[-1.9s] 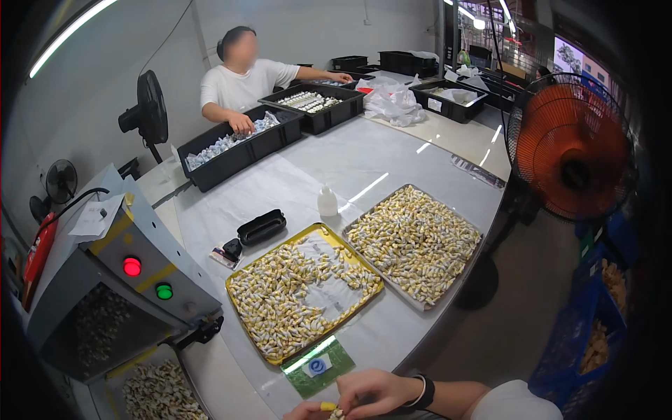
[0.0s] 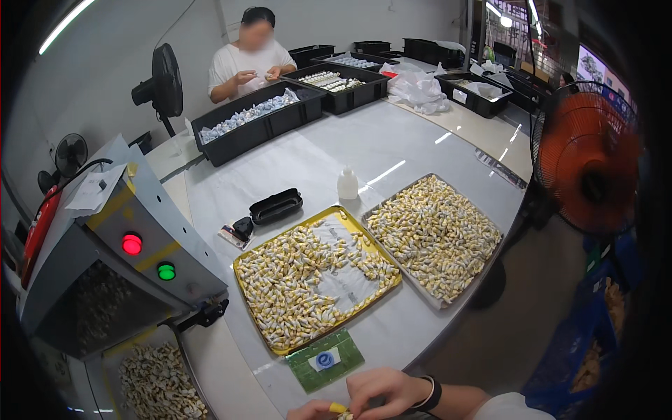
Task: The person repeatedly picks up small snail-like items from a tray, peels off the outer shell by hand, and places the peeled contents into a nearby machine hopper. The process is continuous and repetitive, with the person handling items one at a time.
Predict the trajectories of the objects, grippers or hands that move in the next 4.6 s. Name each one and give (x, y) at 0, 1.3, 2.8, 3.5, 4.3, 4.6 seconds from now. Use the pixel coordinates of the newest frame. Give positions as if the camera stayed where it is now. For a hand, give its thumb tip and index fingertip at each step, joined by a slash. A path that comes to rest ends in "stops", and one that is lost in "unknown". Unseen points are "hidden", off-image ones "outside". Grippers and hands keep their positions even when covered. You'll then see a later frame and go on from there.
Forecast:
left hand: outside/(342, 408) outside/(340, 407) (255, 310)/(244, 290) (285, 327)/(278, 312) (334, 353)/(338, 344) (341, 361)/(348, 354)
right hand: outside/(358, 418) (357, 417)/(354, 413) (370, 362)/(364, 361) stops

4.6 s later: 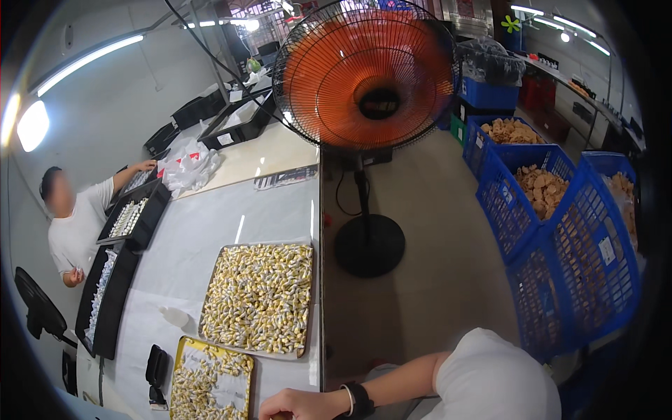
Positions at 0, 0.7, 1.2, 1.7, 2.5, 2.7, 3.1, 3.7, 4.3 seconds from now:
small gray and yellow figurine arm: hidden hidden hidden hidden hidden outside (277, 417) outside outside
right hand: outside outside outside (212, 366)/(199, 365) (205, 386)/(203, 387) (236, 413)/(231, 419) (265, 413)/(267, 413) outside outside

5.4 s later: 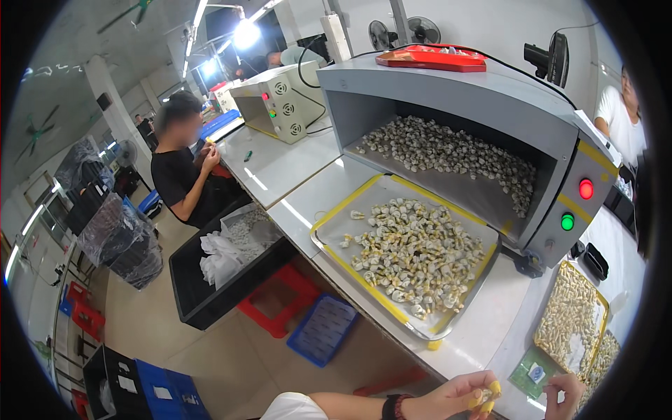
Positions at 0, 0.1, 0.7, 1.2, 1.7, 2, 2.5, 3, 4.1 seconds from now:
small gray and yellow figurine torso: (482, 398) (483, 399) (483, 402) (476, 405) (473, 407) (474, 406) (476, 400) (473, 410) outside
left hand: (481, 396)/(498, 394) (480, 397)/(497, 395) (484, 404)/(495, 399) (478, 405)/(487, 404) (475, 409)/(481, 411) (474, 408)/(481, 410) (475, 397)/(488, 398) (482, 396)/(487, 406) (503, 394)/(500, 419)
right hand: (554, 386)/(554, 380) (555, 385)/(555, 380) (558, 377)/(557, 373) (557, 378)/(557, 373) (557, 379)/(555, 373) (555, 379)/(555, 373) (556, 378)/(555, 374) (550, 380)/(554, 375) (529, 405)/(533, 394)

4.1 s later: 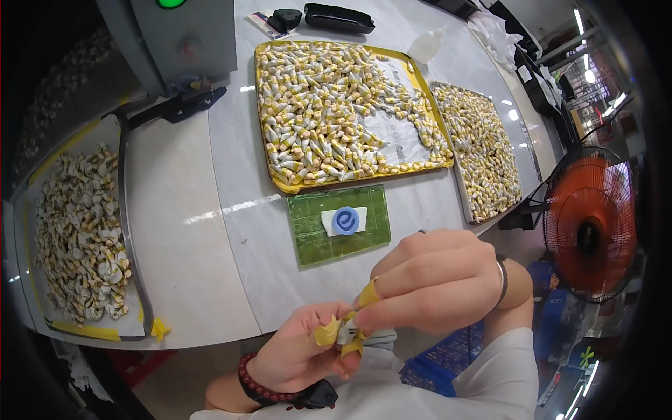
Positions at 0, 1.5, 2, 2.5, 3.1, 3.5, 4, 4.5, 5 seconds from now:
small gray and yellow figurine torso: (346, 332) (378, 348) (374, 350) (377, 350) (377, 347) (355, 325) (311, 320) (303, 320) (296, 321)
small gray and yellow figurine arm: (358, 312) (398, 343) (391, 350) (392, 351) (391, 352) hidden hidden hidden hidden
left hand: (313, 318)/(361, 324) (378, 364)/(380, 335) (363, 362)/(373, 339) (373, 362)/(382, 338) (373, 362)/(386, 330) (360, 337)/(358, 304) (316, 329)/(318, 301) (256, 311)/(259, 287) (251, 302)/(255, 282)
right hand: (380, 314)/(367, 306) (413, 339)/(407, 344) (411, 341)/(403, 347) (404, 346)/(404, 354) (413, 352)/(407, 359) (426, 356)/(423, 351) (485, 188)/(493, 173) (466, 166)/(466, 160) (459, 187)/(455, 177)

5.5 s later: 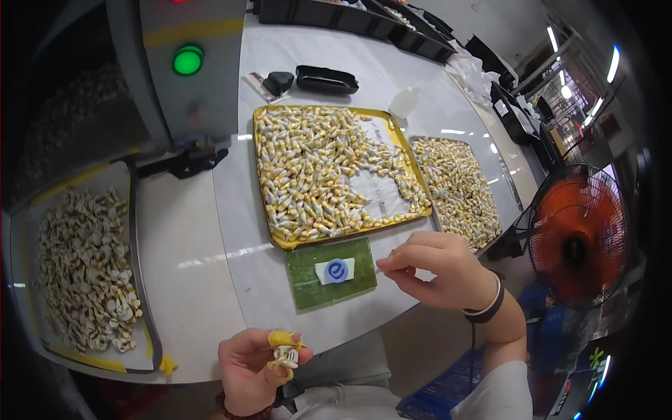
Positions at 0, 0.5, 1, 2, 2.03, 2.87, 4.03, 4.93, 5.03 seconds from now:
small gray and yellow figurine torso: (286, 357) (294, 362) (302, 368) (341, 377) (341, 377) (331, 375) (371, 354) (99, 303) (85, 277)
small gray and yellow figurine arm: hidden (307, 374) (319, 378) (351, 387) (351, 387) (341, 386) hidden hidden hidden
small gray and yellow figurine arm: (380, 269) (342, 274) (340, 272) (354, 360) (354, 360) (354, 365) hidden hidden hidden
left hand: (282, 366)/(285, 335) (300, 378)/(302, 345) (317, 376)/(305, 350) (331, 384)/(332, 364) (329, 385)/(332, 365) (345, 382)/(341, 355) (378, 367)/(371, 352) (108, 315)/(96, 299) (96, 287)/(83, 275)
right hand: (393, 274)/(388, 266) (364, 280)/(349, 269) (359, 285)/(360, 279) (360, 364)/(361, 360) (360, 362)/(362, 359) (362, 365)/(362, 353) (379, 353)/(390, 340) (389, 281)/(383, 270) (388, 266)/(382, 261)

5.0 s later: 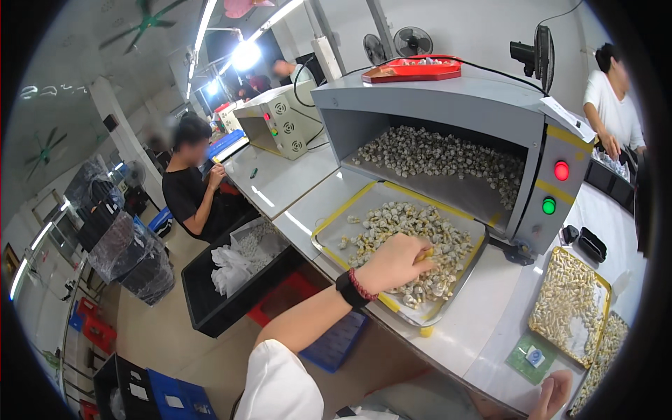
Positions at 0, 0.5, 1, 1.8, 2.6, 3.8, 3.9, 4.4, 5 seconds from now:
small gray and yellow figurine torso: hidden hidden hidden hidden (435, 338) (475, 360) (468, 352) (465, 357) (468, 365)
small gray and yellow figurine arm: hidden hidden hidden hidden hidden hidden hidden (555, 389) (542, 366)
left hand: (432, 265)/(425, 252) (439, 207)/(436, 201) (489, 191)/(492, 180) (495, 194)/(496, 186) (440, 337)/(453, 342) (466, 346)/(486, 350) (455, 341)/(477, 346) (457, 347)/(469, 353) (461, 351)/(480, 358)
right hand: (552, 379)/(552, 375) (551, 381)/(548, 381) (548, 381)/(545, 382) (549, 382)/(546, 383) (601, 345)/(607, 340) (597, 358)/(600, 349) (583, 373)/(587, 364) (556, 393)/(560, 385) (545, 371)/(548, 365)

